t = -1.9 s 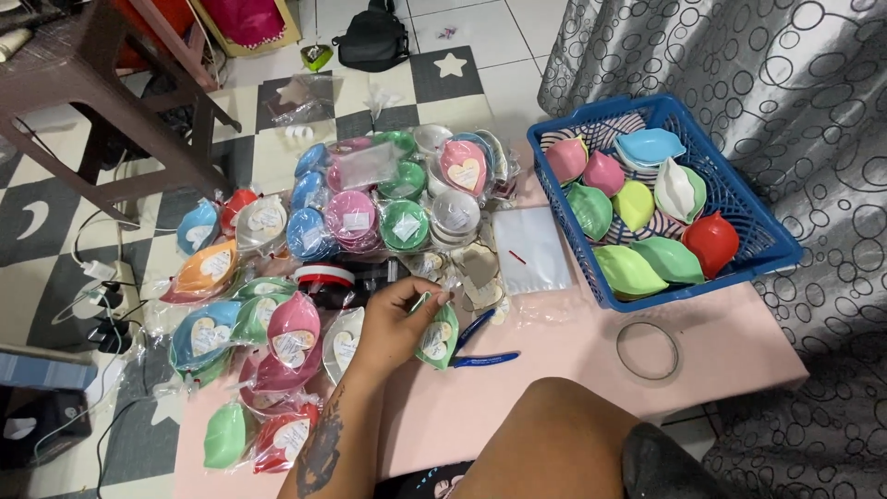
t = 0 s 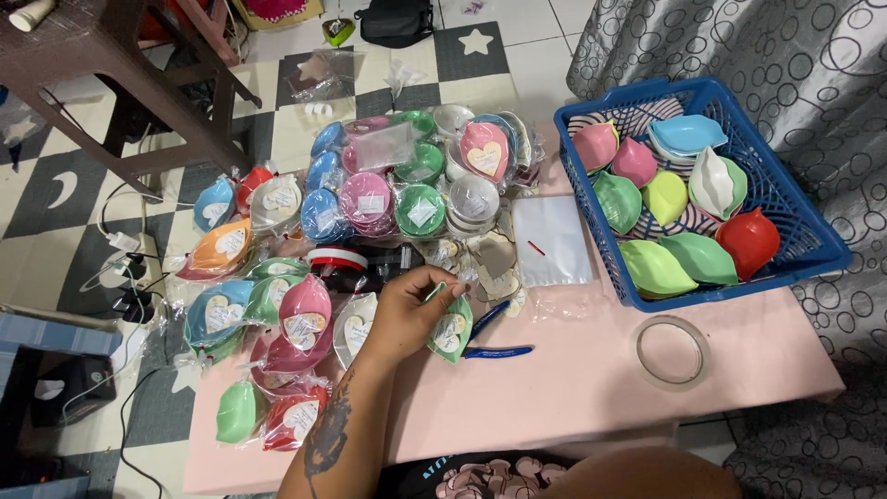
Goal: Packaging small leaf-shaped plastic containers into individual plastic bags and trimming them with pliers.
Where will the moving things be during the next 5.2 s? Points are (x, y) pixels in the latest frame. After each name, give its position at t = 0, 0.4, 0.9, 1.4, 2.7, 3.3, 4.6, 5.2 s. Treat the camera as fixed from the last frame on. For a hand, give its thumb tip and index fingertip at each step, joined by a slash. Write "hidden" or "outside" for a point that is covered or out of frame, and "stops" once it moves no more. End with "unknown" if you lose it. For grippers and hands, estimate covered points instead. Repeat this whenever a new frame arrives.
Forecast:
green leaf-shaped dish in clear bag with heart label: (450, 328) (450, 329) (446, 326) (445, 324) hidden (444, 303) (448, 324) (446, 324)
small red twist tie: (536, 248) (536, 248) (534, 243) (517, 238) hidden hidden (443, 277) (440, 276)
left hand: (462, 293)/(460, 289) (458, 292)/(458, 289) (455, 290)/(456, 286) (452, 286)/(453, 282) (454, 283)/(452, 287) (458, 289)/(456, 287) (453, 286)/(447, 277) (454, 282)/(445, 272)
right hand: outside (537, 234)/(534, 229) (550, 244)/(554, 250) (528, 246)/(527, 246) (460, 261)/(472, 283) (470, 269)/(478, 294) (463, 268)/(455, 265) (465, 276)/(460, 273)

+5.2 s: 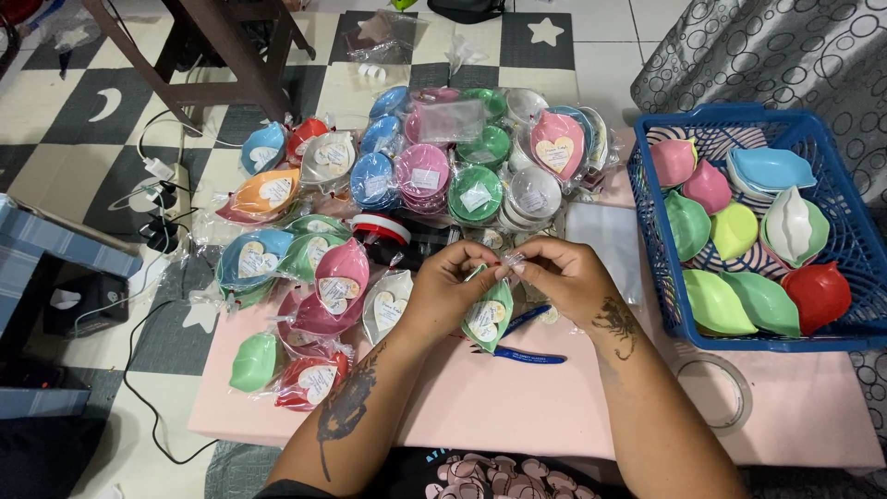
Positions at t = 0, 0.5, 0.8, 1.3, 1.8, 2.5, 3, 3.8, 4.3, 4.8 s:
green leaf-shaped dish in clear bag with heart label: (488, 315) (485, 322) (477, 326) (474, 336) (474, 333) (478, 322) (482, 315) stops
small red twist tie: (493, 265) (497, 269) (499, 274) (499, 289) (500, 286) (510, 285) (507, 278) stops
left hand: (504, 274)/(497, 261) (506, 279)/(499, 268) (506, 281)/(498, 272) (508, 304)/(502, 292) (506, 299)/(503, 288) (501, 283)/(498, 272) (498, 281)/(498, 269) (500, 282)/(508, 276) (497, 278)/(498, 269) (501, 278)/(500, 270)
right hand: (517, 270)/(511, 265) (516, 278)/(510, 271) (519, 285)/(511, 268) (517, 305)/(509, 292) (515, 288)/(513, 290) (517, 274)/(513, 273) stops

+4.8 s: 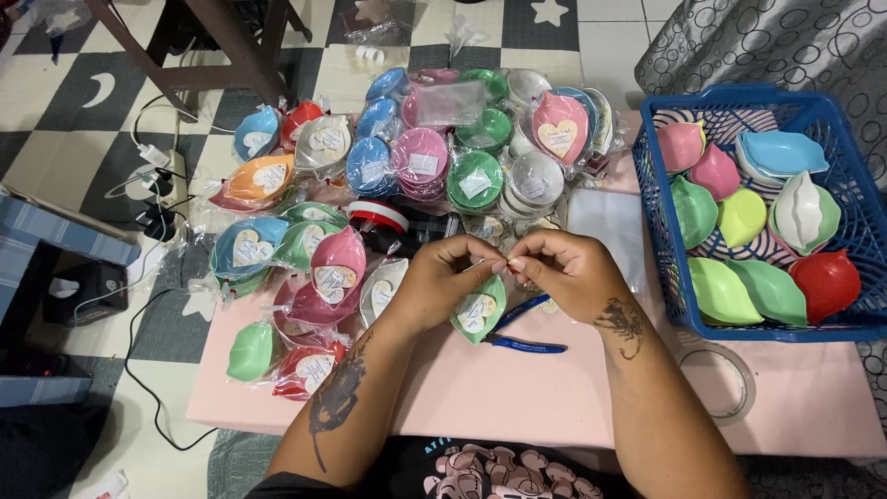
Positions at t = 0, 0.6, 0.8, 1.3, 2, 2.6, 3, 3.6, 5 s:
green leaf-shaped dish in clear bag with heart label: (478, 305) (472, 307) (472, 307) (479, 298) (476, 310) (473, 318) (471, 322) (477, 311) (477, 288)
small red twist tie: (509, 268) (504, 269) (504, 269) (501, 259) (508, 277) (511, 283) (510, 289) (510, 269) (498, 254)
left hand: (501, 269)/(500, 261) (499, 277)/(496, 268) (498, 278)/(495, 267) (497, 263)/(491, 253) (502, 276)/(498, 259) (504, 285)/(502, 268) (502, 292)/(506, 275) (504, 276)/(504, 260) (491, 254)/(489, 248)
right hand: (521, 262)/(512, 260) (513, 266)/(509, 267) (513, 267)/(507, 268) (514, 266)/(511, 230) (519, 266)/(513, 256) (517, 268)/(510, 268) (518, 269)/(510, 275) (519, 253)/(511, 248) (511, 249)/(502, 245)

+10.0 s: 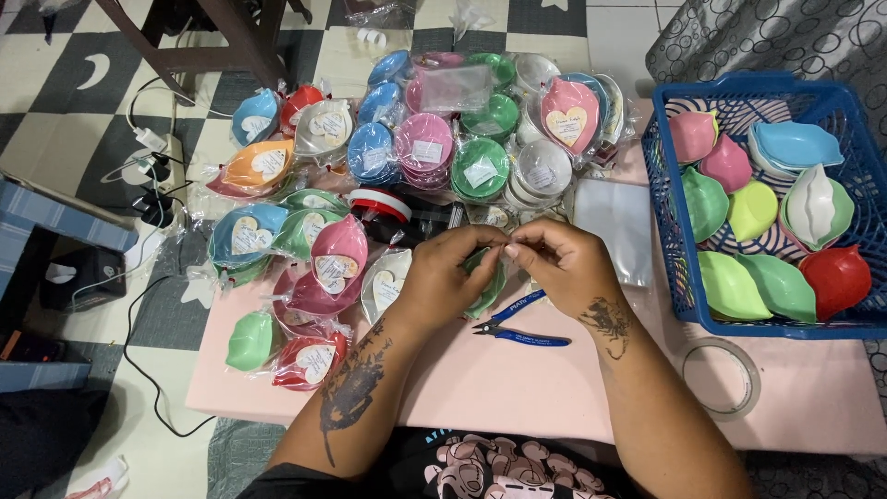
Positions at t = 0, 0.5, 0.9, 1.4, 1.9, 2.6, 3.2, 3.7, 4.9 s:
green leaf-shaped dish in clear bag with heart label: (485, 281) (489, 286) (494, 288) (506, 291) (508, 297) (510, 308) (506, 311) (502, 282) (496, 281)
left hand: (498, 250)/(507, 240) (499, 250)/(500, 241) (502, 253)/(505, 245) (506, 249)/(505, 249) (491, 244)/(499, 255) (497, 260)/(495, 256) (499, 247)/(494, 255) (513, 263)/(511, 243) (498, 249)/(493, 241)

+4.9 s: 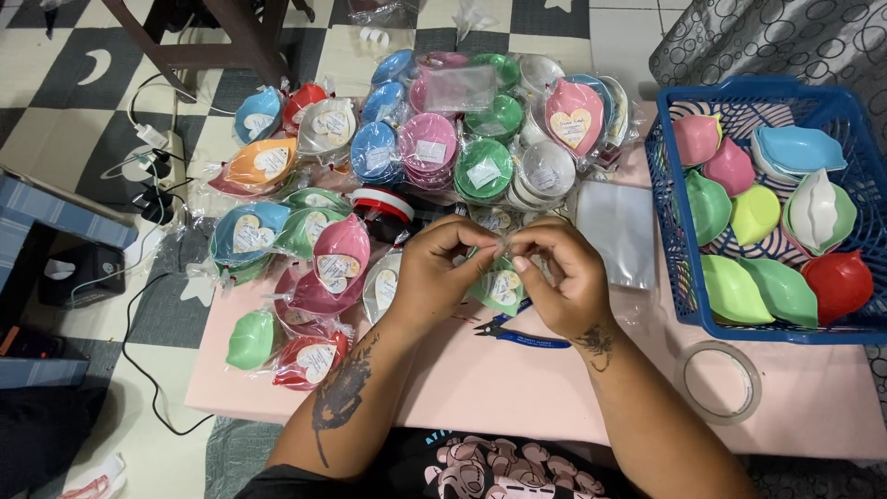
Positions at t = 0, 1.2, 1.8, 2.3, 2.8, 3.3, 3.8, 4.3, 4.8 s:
green leaf-shaped dish in clear bag with heart label: (498, 283) (500, 269) (505, 279) (513, 284) (527, 251) (516, 225) (509, 250) stops
left hand: (500, 251)/(495, 242) (497, 243)/(496, 240) (499, 247)/(499, 244) (504, 244)/(503, 210) (510, 254)/(511, 214) (478, 224)/(488, 218) (497, 238)/(504, 226) (492, 232)/(501, 230) (492, 230)/(500, 234)
right hand: (518, 256)/(509, 240) (513, 244)/(511, 237) (513, 245)/(513, 246) (528, 246)/(528, 249) (557, 214)/(564, 217) (560, 222)/(563, 213) (521, 240)/(524, 235) stops

